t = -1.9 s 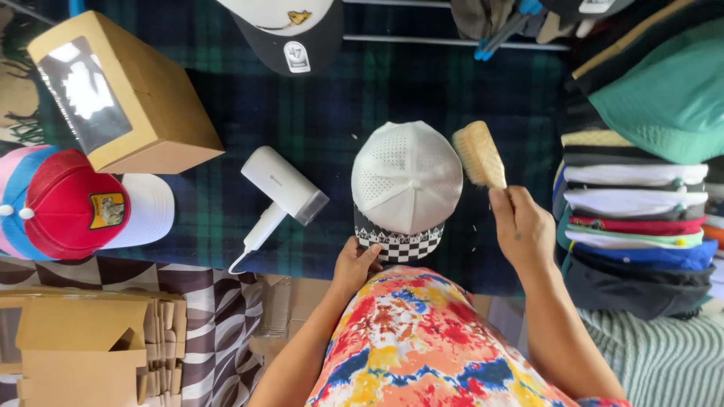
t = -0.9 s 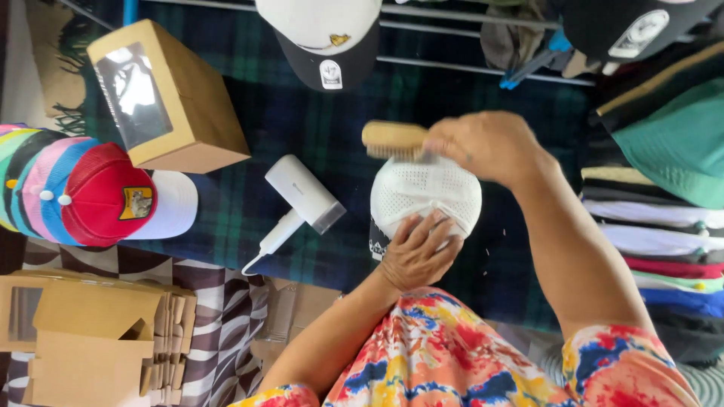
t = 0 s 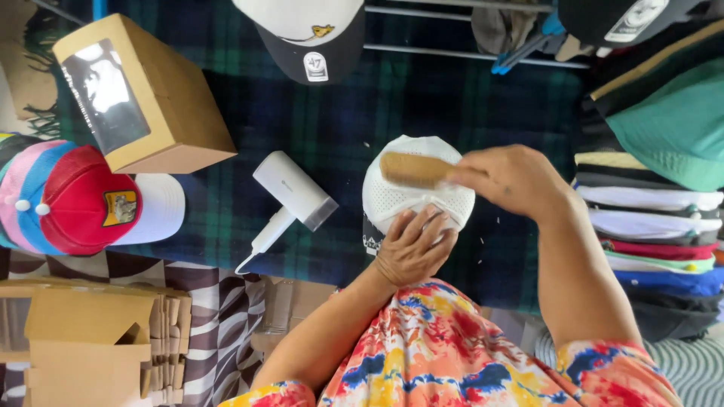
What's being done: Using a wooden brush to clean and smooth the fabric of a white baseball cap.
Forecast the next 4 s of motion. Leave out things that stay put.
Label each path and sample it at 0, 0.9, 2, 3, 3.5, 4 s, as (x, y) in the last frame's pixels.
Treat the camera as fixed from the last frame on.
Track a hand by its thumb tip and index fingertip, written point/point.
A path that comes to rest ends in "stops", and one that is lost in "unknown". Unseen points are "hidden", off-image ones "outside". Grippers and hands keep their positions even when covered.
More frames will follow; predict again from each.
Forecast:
wooden brush: (423, 172) (436, 170) (482, 199) (442, 126) (365, 151) (350, 219)
left hand: (450, 243)/(452, 235) (450, 243)/(453, 233) (445, 248)/(442, 233) (421, 134)/(421, 136) (345, 172)/(346, 155) (344, 235)/(340, 227)
right hand: (449, 176)/(454, 175) (454, 189)/(470, 190) (489, 222)/(476, 236) (434, 238)/(438, 233) (448, 212)/(449, 208) (454, 198)/(461, 175)

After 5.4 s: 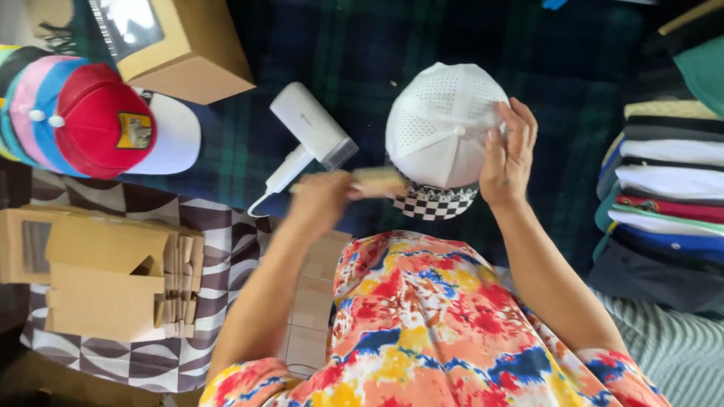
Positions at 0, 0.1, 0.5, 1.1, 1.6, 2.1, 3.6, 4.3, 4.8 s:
wooden brush: (371, 183) (326, 145) (346, 111) (555, 114) (532, 182) (545, 111) (495, 52) (479, 92) (479, 92)
left hand: (355, 193)/(349, 186) (316, 165)/(303, 162) (335, 140)/(326, 138) (404, 180)/(384, 158) (394, 178)/(398, 179) (394, 178)/(398, 180) (498, 163)/(491, 164) stops
right hand: (495, 134)/(502, 106) (498, 136)/(500, 108) (498, 138)/(504, 111) (555, 152)/(567, 144) (537, 208)/(551, 202) (545, 147)/(561, 162) (525, 64)/(524, 51) (508, 99)/(505, 80) (511, 105)/(506, 85)

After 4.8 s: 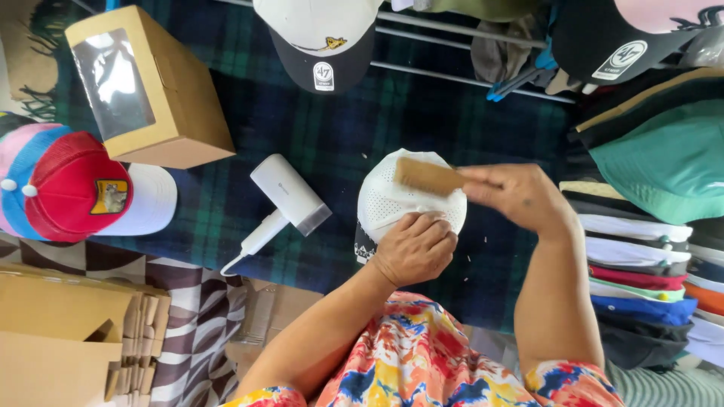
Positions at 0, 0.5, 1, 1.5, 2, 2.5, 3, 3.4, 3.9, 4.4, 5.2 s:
wooden brush: (436, 177) (435, 167) (454, 167) (475, 168) (447, 196) (446, 197) (453, 198) (480, 220) (463, 218) (476, 229) (468, 178)
left hand: (454, 241)/(451, 241) (461, 240)/(457, 242) (462, 243)/(458, 241) (456, 244)/(456, 242) (433, 226)/(429, 212) (431, 226)/(431, 207) (431, 229)/(430, 209) (435, 227)/(436, 209) (434, 229)/(432, 213) stops
right hand: (462, 191)/(458, 173) (463, 177)/(460, 163) (468, 197)/(476, 182) (490, 197)/(493, 192) (463, 220)/(471, 207) (464, 224)/(470, 209) (464, 227)/(474, 210) (483, 251)/(466, 251) (469, 249)/(460, 244) (476, 252)/(471, 253) (477, 209)/(478, 202)

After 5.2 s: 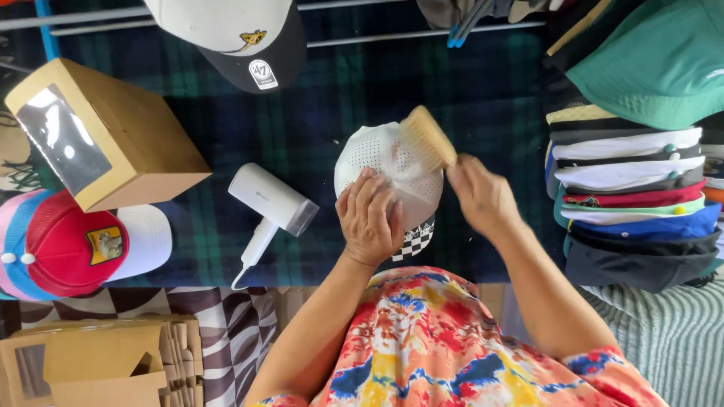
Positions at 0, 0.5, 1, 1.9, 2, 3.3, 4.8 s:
wooden brush: (432, 141) (435, 137) (484, 156) (351, 113) (406, 121) (322, 173) (379, 195)
left hand: (400, 203)/(393, 192) (400, 204)/(393, 193) (427, 219)/(418, 201) (337, 117)/(334, 130) (379, 123)/(375, 133) (319, 204)/(312, 212) (364, 228)/(356, 218)
right hand: (449, 172)/(450, 163) (458, 145)/(455, 164) (487, 189)/(479, 190) (401, 211)/(401, 207) (395, 214)/(398, 208) (397, 202)/(402, 185) (414, 181)/(412, 177)

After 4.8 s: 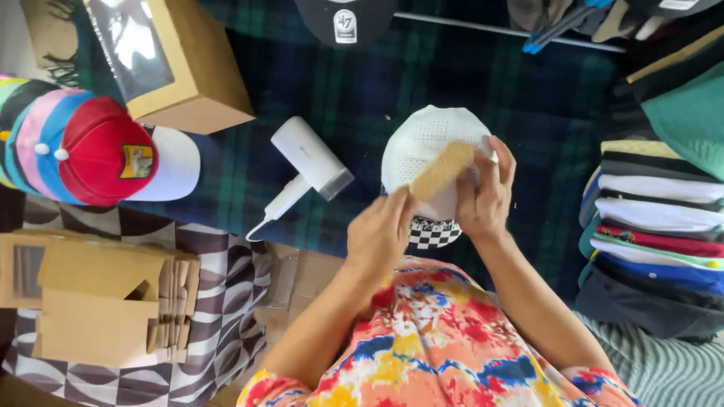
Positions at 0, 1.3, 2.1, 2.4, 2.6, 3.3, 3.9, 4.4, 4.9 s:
wooden brush: (438, 175) (464, 137) (365, 193) (402, 191) (366, 201) (460, 203) (416, 204) (431, 264) (453, 238)
left hand: (416, 204)/(408, 193) (432, 140)/(415, 141) (356, 221)/(349, 231) (390, 217)/(386, 219) (359, 227)/(361, 238) (438, 230)/(417, 230) (415, 235)/(420, 234) (371, 205)/(392, 208) (372, 196)/(396, 211)
right hand: (473, 170)/(472, 165) (466, 172)/(481, 160) (485, 147)/(488, 130) (480, 136)/(481, 117) (482, 137)/(481, 120) (485, 139)/(479, 123) (417, 254)/(425, 237) (457, 285)/(462, 269) (475, 256)/(479, 246)

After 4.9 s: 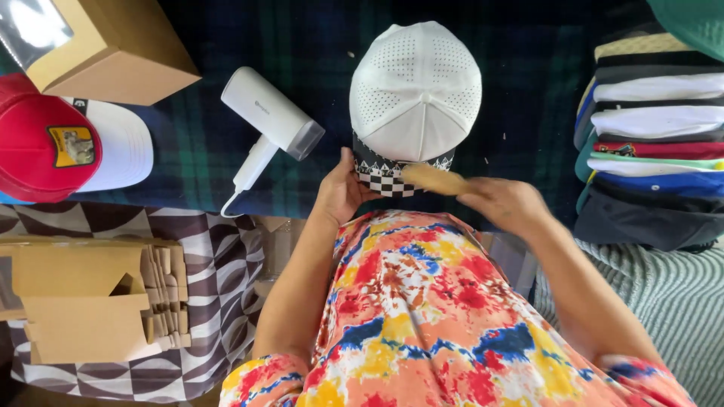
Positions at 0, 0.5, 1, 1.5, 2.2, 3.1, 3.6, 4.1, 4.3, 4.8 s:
wooden brush: (439, 181) (434, 184) (370, 195) (411, 191) (455, 167) (505, 91) (427, 90) (469, 29) (497, 88) (505, 110)
left hand: (343, 145)/(372, 160) (356, 151)/(364, 156) (334, 147)/(367, 160) (366, 161)/(374, 163) (369, 167)/(373, 167) stops
right hand: (463, 196)/(467, 185) (454, 194)/(454, 185) (393, 202)/(392, 192) (442, 195)/(441, 186) (476, 171)/(486, 159) (514, 129)/(507, 139) (467, 111)/(466, 86) (497, 64)/(484, 85) (508, 112)/(509, 120) (503, 141)/(517, 135)

